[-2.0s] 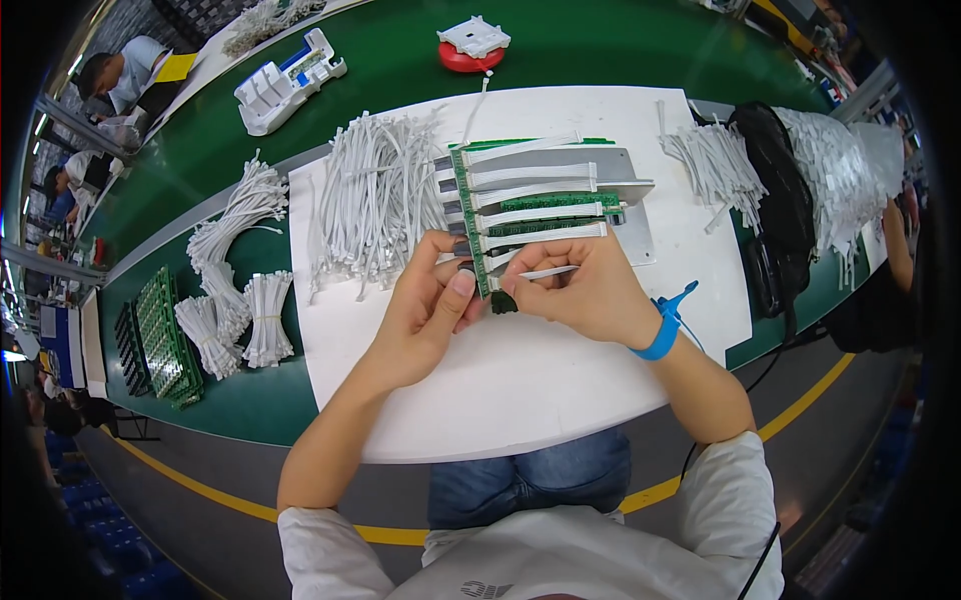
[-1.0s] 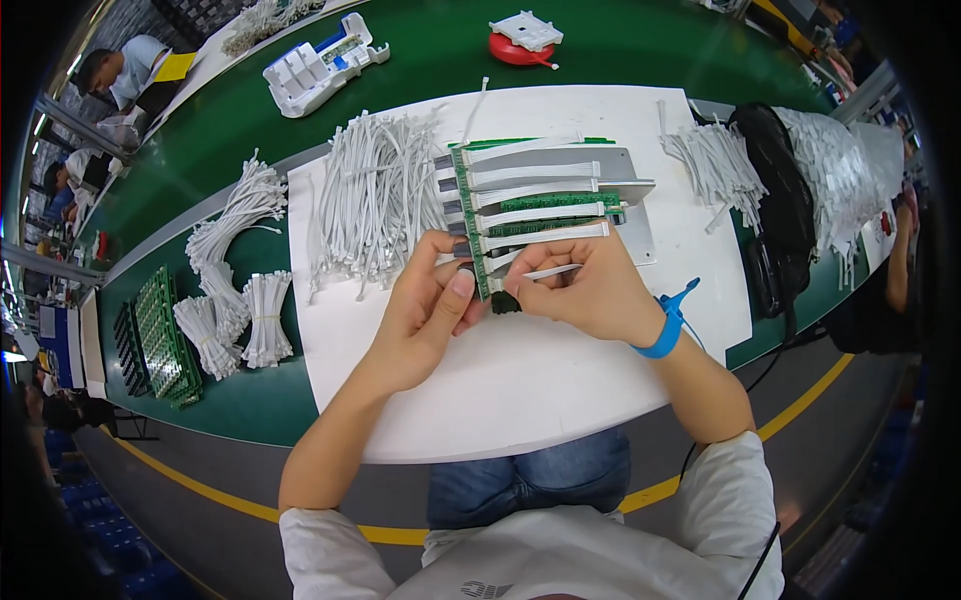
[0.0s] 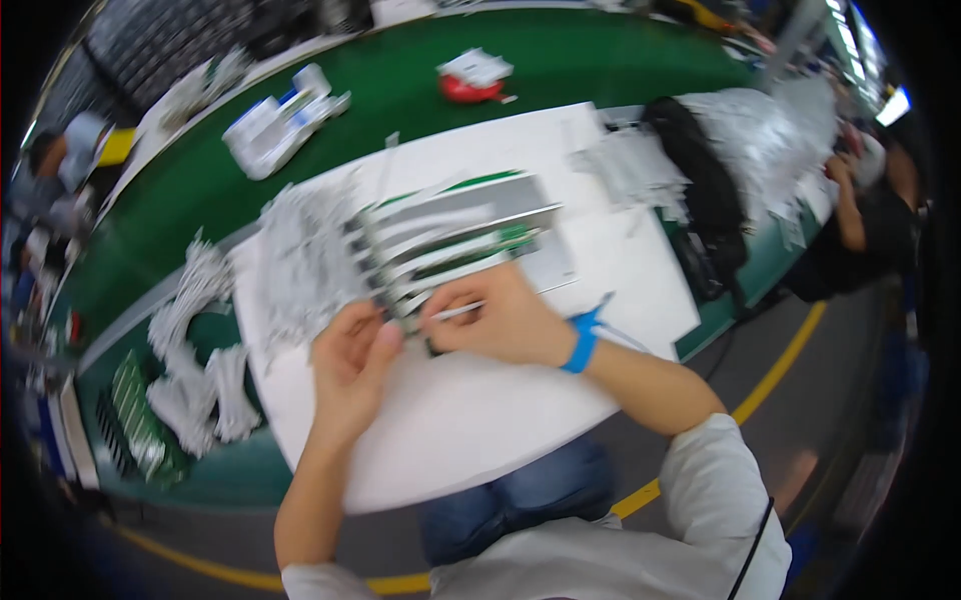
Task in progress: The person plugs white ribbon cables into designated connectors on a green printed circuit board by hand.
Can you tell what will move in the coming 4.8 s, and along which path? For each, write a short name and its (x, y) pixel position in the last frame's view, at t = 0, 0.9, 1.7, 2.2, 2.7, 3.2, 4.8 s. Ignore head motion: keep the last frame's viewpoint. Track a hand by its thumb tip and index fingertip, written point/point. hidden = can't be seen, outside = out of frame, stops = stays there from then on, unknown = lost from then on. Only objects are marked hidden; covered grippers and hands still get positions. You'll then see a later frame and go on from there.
white ribbon cable: (455, 310) (434, 315) (451, 313) stops
left hand: (395, 332)/(390, 313) (383, 329)/(373, 303) (385, 327)/(388, 306) (391, 329)/(395, 314) stops

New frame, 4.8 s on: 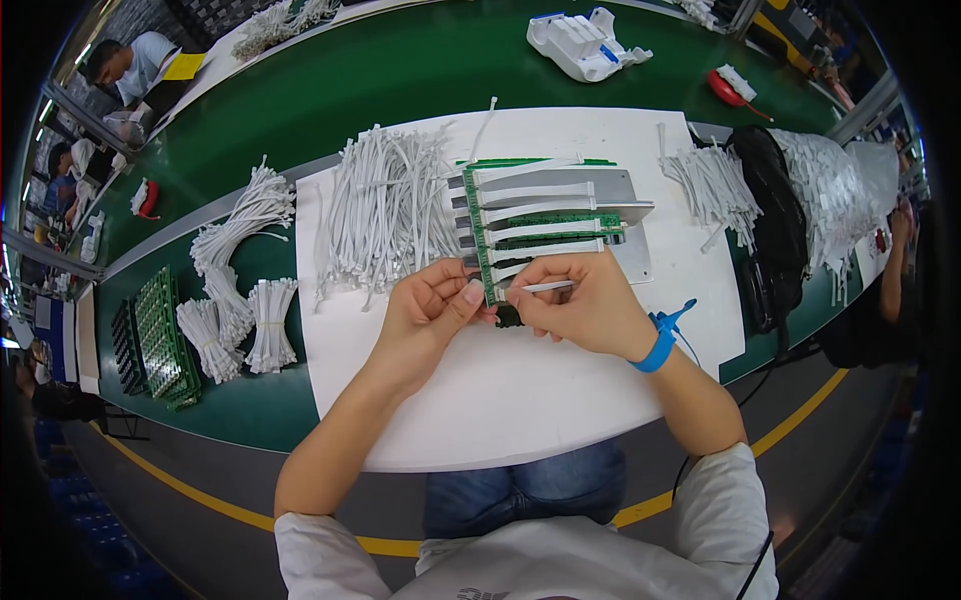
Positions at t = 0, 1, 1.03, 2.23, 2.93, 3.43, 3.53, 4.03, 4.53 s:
green circuit board strip with white ribbon cables: (479, 237) (478, 249) (478, 249) (460, 275) (463, 300) (467, 303) (468, 304) (465, 314) (439, 266)
left hand: (477, 286)/(487, 276) (479, 296)/(490, 292) (479, 296)/(490, 292) (461, 290)/(447, 270) (475, 329)/(485, 287) (478, 330)/(484, 304) (480, 331)/(486, 304) (477, 331)/(483, 307) (460, 276)/(449, 255)
right hand: (515, 303)/(514, 301) (513, 314)/(508, 304) (513, 313)/(507, 303) (517, 279)/(512, 254) (513, 307)/(508, 286) (519, 319)/(514, 297) (519, 319)/(516, 298) (514, 325)/(530, 311) (514, 317)/(502, 295)

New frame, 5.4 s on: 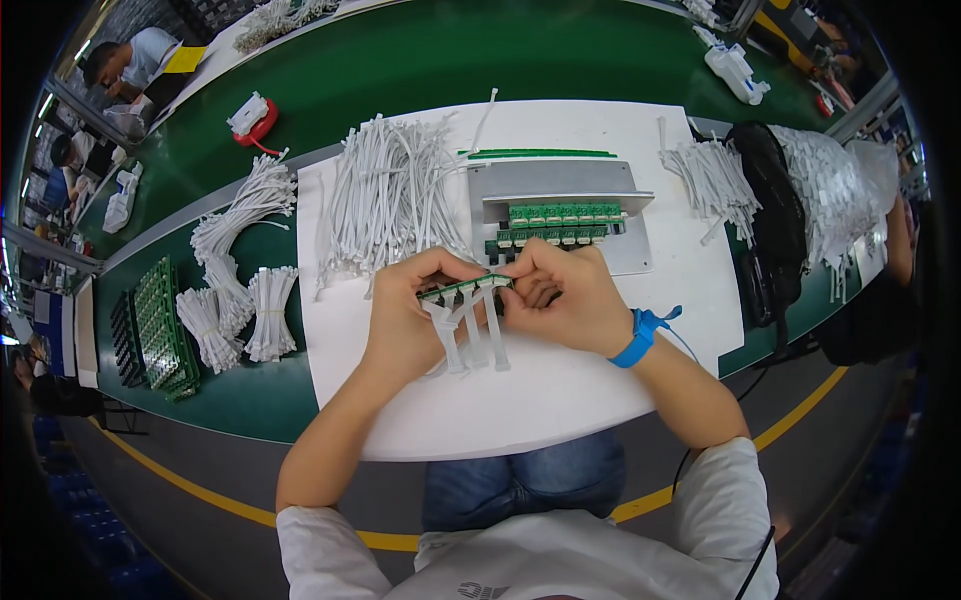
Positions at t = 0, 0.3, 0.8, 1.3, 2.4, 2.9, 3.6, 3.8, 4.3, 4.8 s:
green circuit board strip with white ribbon cables: (464, 286) (428, 260) (466, 274) (471, 288) (477, 275) (478, 284) (488, 269) (482, 272) (491, 286) (484, 288)
left hand: (483, 306)/(477, 287) (453, 265)/(446, 243) (489, 287)/(483, 265) (490, 306)/(475, 287) (493, 293)/(484, 262) (480, 314)/(488, 278) (489, 290)/(491, 254) (486, 291)/(482, 265) (486, 313)/(479, 277) (481, 311)/(479, 281)
right hand: (509, 301)/(518, 287) (518, 323)/(511, 302) (510, 289)/(512, 259) (513, 308)/(522, 292) (509, 295)/(511, 266) (512, 307)/(521, 295) (509, 295)/(514, 260) (512, 295)/(512, 268) (512, 312)/(524, 287) (514, 313)/(522, 293)

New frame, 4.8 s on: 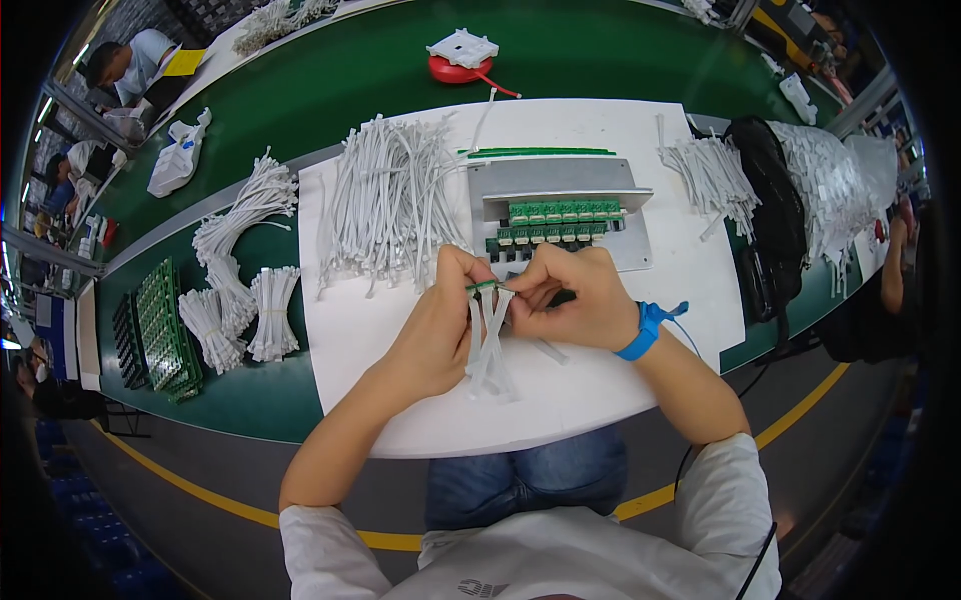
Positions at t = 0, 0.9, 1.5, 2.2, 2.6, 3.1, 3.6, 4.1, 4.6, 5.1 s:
green circuit board strip with white ribbon cables: (483, 286) (487, 278) (493, 288) (502, 292) (504, 292) (499, 308) (499, 292) (503, 288) (503, 282) (491, 281)
small circuit board piece with ribbon cable: hidden (510, 344) (508, 356) (551, 358) (552, 364) (546, 377) (551, 369) (553, 363) (548, 354) (542, 356)
left hand: (481, 310)/(479, 279) (478, 300)/(487, 270) (481, 305)/(481, 278) (485, 311)/(495, 278) (487, 313)/(495, 286) (491, 327)/(487, 297) (484, 318)/(492, 286) (497, 316)/(505, 282) (493, 303)/(505, 277) (491, 298)/(481, 267)
right hand: (514, 311)/(522, 290) (513, 304)/(507, 277) (516, 310)/(515, 283) (521, 320)/(529, 295) (515, 314)/(530, 295) (513, 324)/(530, 310) (514, 318)/(526, 296) (517, 314)/(531, 292) (516, 308)/(534, 285) (511, 302)/(520, 280)

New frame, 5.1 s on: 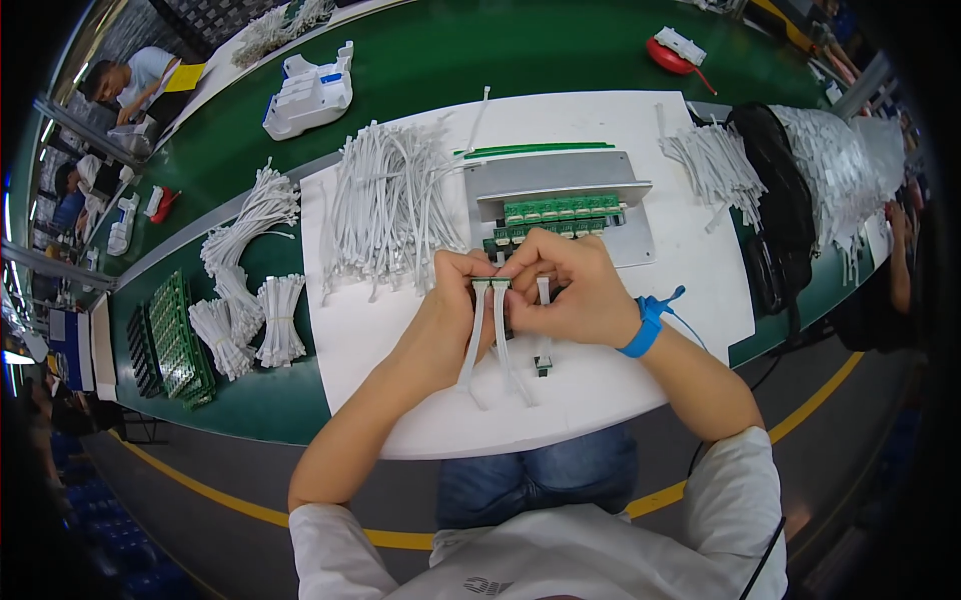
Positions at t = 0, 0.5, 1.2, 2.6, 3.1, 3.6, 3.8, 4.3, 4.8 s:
bunch of small circuit boards with ribbon cables: hidden hidden hidden (501, 354) (479, 369) (803, 336) (881, 272) hidden hidden
left hand: (493, 298)/(480, 267) (510, 314)/(491, 278) (481, 307)/(474, 259) (478, 335)/(487, 314) (430, 376)/(430, 355) (424, 375)/(418, 356) (435, 376)/(416, 352) (430, 381)/(416, 363) (483, 353)/(474, 306)
right hand: (512, 302)/(519, 279) (518, 319)/(538, 294) (512, 304)/(530, 286) (487, 382)/(517, 320) (495, 400)/(499, 384) (791, 324)/(803, 320) (882, 254)/(881, 257) (859, 223)/(862, 229) (901, 223)/(897, 206)

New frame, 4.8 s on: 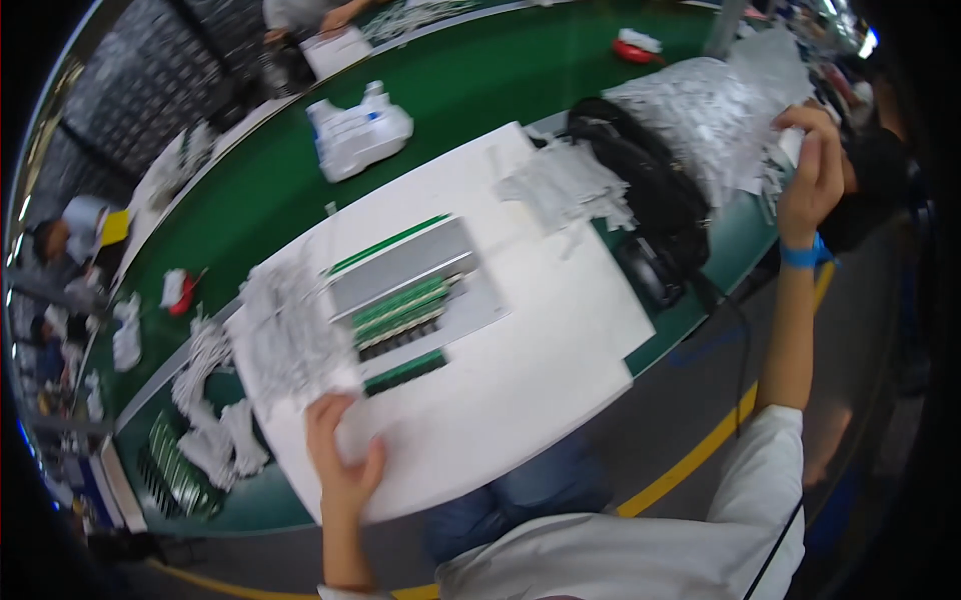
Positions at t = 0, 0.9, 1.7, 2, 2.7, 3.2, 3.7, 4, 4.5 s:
green circuit board strip with black connectors: (405, 372) (390, 367) (426, 399) stops
handful of white ribbon cables: hidden hidden hidden (545, 171) (384, 289) (375, 342) stops
left hand: (382, 431)/(358, 399) (391, 380)/(362, 336) (420, 415)/(427, 379) (425, 416)/(430, 385) (371, 392)/(350, 341) (359, 362)/(356, 339) (358, 358)/(359, 342) (358, 359)/(362, 346) (343, 355)/(358, 342)
right hand: (795, 147)/(784, 130) (582, 218)/(594, 203) (531, 193)/(555, 180) (537, 188)/(555, 178) (399, 283)/(399, 286) (377, 343)/(375, 333) (372, 354)/(373, 341) (378, 346)/(382, 337) (375, 351)/(381, 346)

